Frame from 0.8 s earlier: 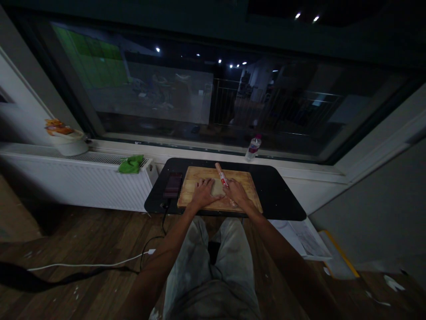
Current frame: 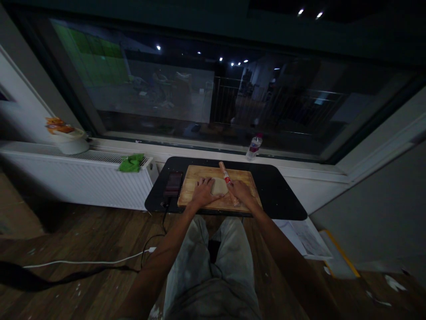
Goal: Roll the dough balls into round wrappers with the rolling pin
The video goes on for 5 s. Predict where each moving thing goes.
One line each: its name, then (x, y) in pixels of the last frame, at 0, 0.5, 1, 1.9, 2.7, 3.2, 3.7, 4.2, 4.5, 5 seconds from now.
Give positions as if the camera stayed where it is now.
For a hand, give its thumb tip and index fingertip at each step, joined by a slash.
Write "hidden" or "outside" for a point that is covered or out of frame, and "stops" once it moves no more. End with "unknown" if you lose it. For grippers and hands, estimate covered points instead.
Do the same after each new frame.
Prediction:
right hand: (228, 183)/(230, 185) (231, 183)/(232, 187) (232, 185)/(232, 188) (233, 184)/(230, 179) (233, 183)/(230, 182) (233, 183)/(230, 182) (228, 189)/(228, 187) (224, 194)/(223, 183) stops

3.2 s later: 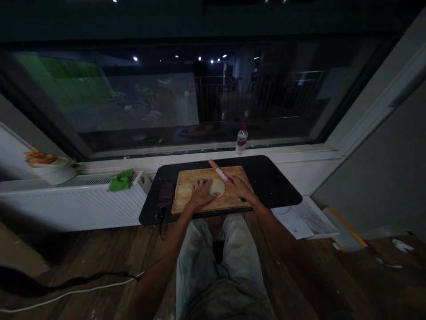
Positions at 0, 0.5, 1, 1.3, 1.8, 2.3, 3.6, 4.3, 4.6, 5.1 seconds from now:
left hand: (219, 194)/(212, 180) (214, 192)/(212, 181) (212, 194)/(212, 181) (212, 193)/(212, 182) (209, 195)/(212, 183) (208, 196)/(211, 182) (208, 196)/(210, 194) (209, 192)/(210, 187) stops
right hand: (226, 180)/(224, 180) (222, 187)/(222, 186) (219, 193)/(217, 182) stops

